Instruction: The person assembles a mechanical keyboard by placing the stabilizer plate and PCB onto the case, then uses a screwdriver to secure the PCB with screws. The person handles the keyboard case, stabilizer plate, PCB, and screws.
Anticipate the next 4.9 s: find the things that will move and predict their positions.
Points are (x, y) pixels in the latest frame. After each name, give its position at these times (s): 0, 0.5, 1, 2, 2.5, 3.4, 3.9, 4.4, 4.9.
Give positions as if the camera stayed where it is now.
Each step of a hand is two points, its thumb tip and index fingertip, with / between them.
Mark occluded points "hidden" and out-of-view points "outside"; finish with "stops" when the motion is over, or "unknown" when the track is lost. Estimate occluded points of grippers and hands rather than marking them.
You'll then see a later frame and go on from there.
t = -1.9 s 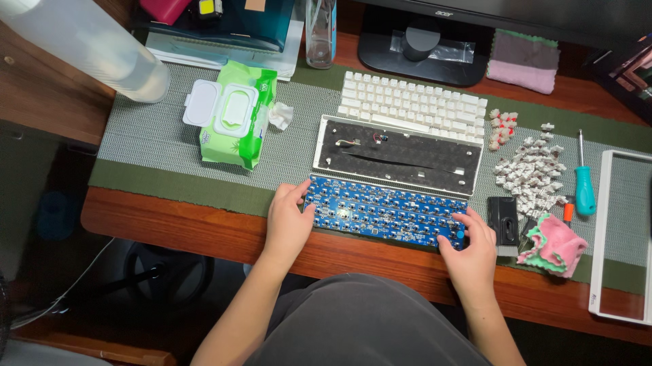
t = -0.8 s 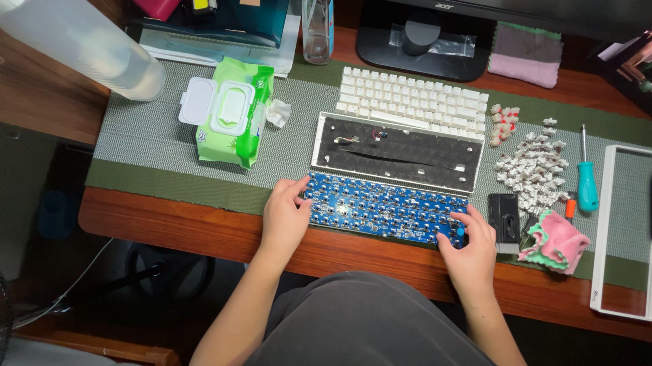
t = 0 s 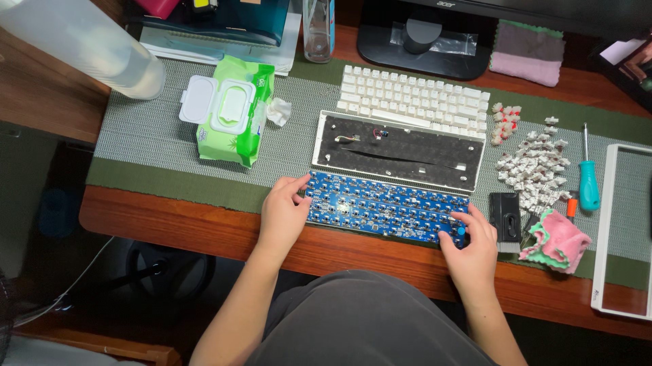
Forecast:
left hand: (310, 202)/(311, 175) (310, 201)/(311, 175) (312, 200)/(308, 175) (416, 242)/(432, 203) (417, 243)/(435, 197) (396, 241)/(416, 192) (378, 232)/(402, 188) (367, 233)/(395, 187) (372, 238)/(393, 187)
right hand: (442, 236)/(453, 216) (448, 235)/(455, 218) (462, 231)/(468, 209) (453, 234)/(463, 216) stops

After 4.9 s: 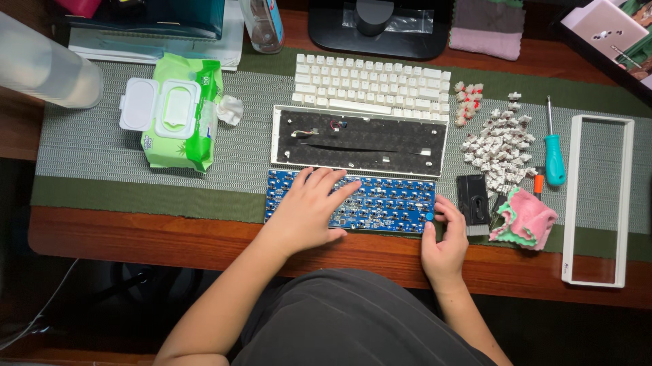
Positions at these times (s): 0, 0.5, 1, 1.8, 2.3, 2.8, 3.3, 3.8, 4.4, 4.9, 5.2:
left hand: (342, 237)/(358, 183) (354, 229)/(365, 179) (354, 231)/(365, 178) (284, 238)/(272, 176) (280, 236)/(270, 174) (280, 231)/(272, 175) (280, 230)/(271, 175) (281, 231)/(273, 175) (283, 231)/(273, 173) (293, 208)/(277, 168) (250, 199)/(254, 176)
right hand: (430, 223)/(437, 205) (426, 224)/(433, 209) (425, 223)/(431, 208) (413, 218)/(423, 194) (314, 239)/(307, 202) (310, 234)/(301, 201) (310, 233)/(301, 202) (310, 232)/(303, 201) (311, 236)/(303, 201) (409, 217)/(417, 193) (372, 225)/(372, 205)

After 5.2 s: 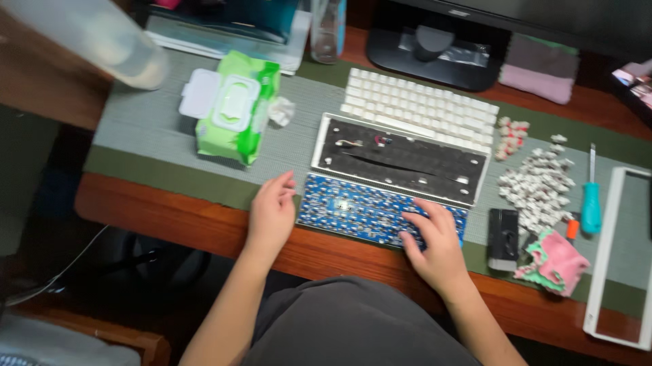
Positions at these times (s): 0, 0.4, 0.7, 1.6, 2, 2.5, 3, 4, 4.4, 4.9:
left hand: (285, 194)/(292, 172) (294, 197)/(296, 174) (296, 193)/(300, 168) (302, 178)/(317, 163) (370, 224)/(374, 192) (406, 255)/(434, 202) (409, 251)/(438, 202) (411, 253)/(439, 205) (419, 255)/(452, 204) (418, 256)/(453, 204)
right hand: (402, 235)/(405, 216) (330, 243)/(325, 206) (330, 241)/(323, 205) (329, 242)/(324, 204) (417, 240)/(438, 205) (443, 267)/(460, 228) (444, 261)/(454, 224) (448, 262)/(462, 223) stops

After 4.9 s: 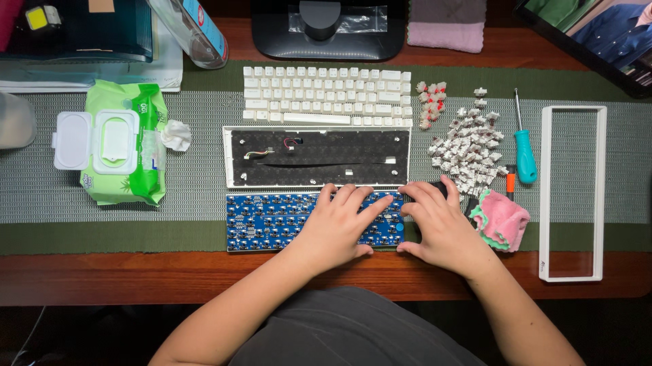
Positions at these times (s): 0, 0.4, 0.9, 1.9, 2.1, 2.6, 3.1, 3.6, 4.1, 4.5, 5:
orange and black precision screwdriver: (510, 184) (510, 184) (510, 184) (510, 184) (510, 184) (510, 184) (510, 184) (522, 173) (556, 178) (486, 189) (390, 181)
left hand: (369, 254)/(390, 197) (366, 256)/(385, 197) (367, 252)/(386, 197) (312, 254)/(322, 198) (313, 255)/(320, 197) (309, 255)/(316, 195) (344, 245)/(345, 197) (428, 211)/(445, 187) (462, 210)/(478, 190) (414, 195)/(415, 186) (327, 205)/(322, 206)
right hand: (400, 252)/(403, 212) (400, 252)/(402, 211) (401, 250)/(401, 211) (400, 250)/(399, 211) (400, 251)/(398, 211) (401, 251)/(400, 211) (464, 210)/(478, 190) (524, 170)/(528, 165) (543, 177)/(573, 157) (488, 193)/(501, 180) (383, 183)/(369, 177)

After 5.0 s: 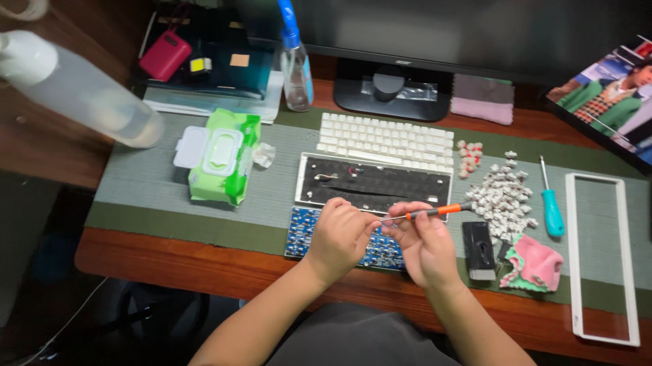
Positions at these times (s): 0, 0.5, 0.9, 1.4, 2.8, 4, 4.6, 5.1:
orange and black precision screwdriver: (430, 212) (424, 201) (418, 202) (425, 189) (420, 209) (385, 232) (387, 213) (364, 212)
left hand: (377, 223)/(373, 223) (330, 226)/(336, 225) (294, 151)/(295, 147) (301, 130)/(305, 132) (302, 220)/(301, 208) (322, 239)/(309, 222) (319, 233)/(306, 211) (284, 222)/(288, 212)
right hand: (423, 215)/(411, 209) (407, 201)/(398, 199) (400, 199)/(395, 186) (408, 187)/(402, 177) (404, 207)/(395, 199) (368, 238)/(360, 231) (382, 214)/(370, 213) (348, 216)/(343, 211)

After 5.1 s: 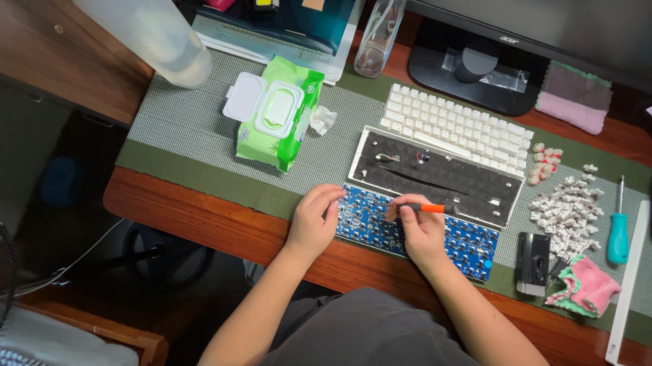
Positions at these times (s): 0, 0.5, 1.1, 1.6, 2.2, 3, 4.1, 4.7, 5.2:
orange and black precision screwdriver: (421, 207) (411, 208) (384, 194) (382, 191) (385, 198) (381, 195) (374, 202) stops
left hand: (335, 203)/(342, 193) (335, 203)/(341, 193) (353, 201)/(357, 188) (383, 200)/(392, 182) (386, 210)/(391, 191) (381, 205)/(396, 184) (358, 205)/(364, 177) (348, 214)/(352, 192) (362, 204)/(359, 199)
right hand: (402, 208)/(396, 202) (391, 209)/(387, 203) (367, 204)/(371, 195) (373, 208)/(374, 196) (377, 205)/(377, 192) (375, 206)/(376, 195) (371, 206)/(369, 200) (369, 202)/(369, 198) (375, 210)/(368, 201)

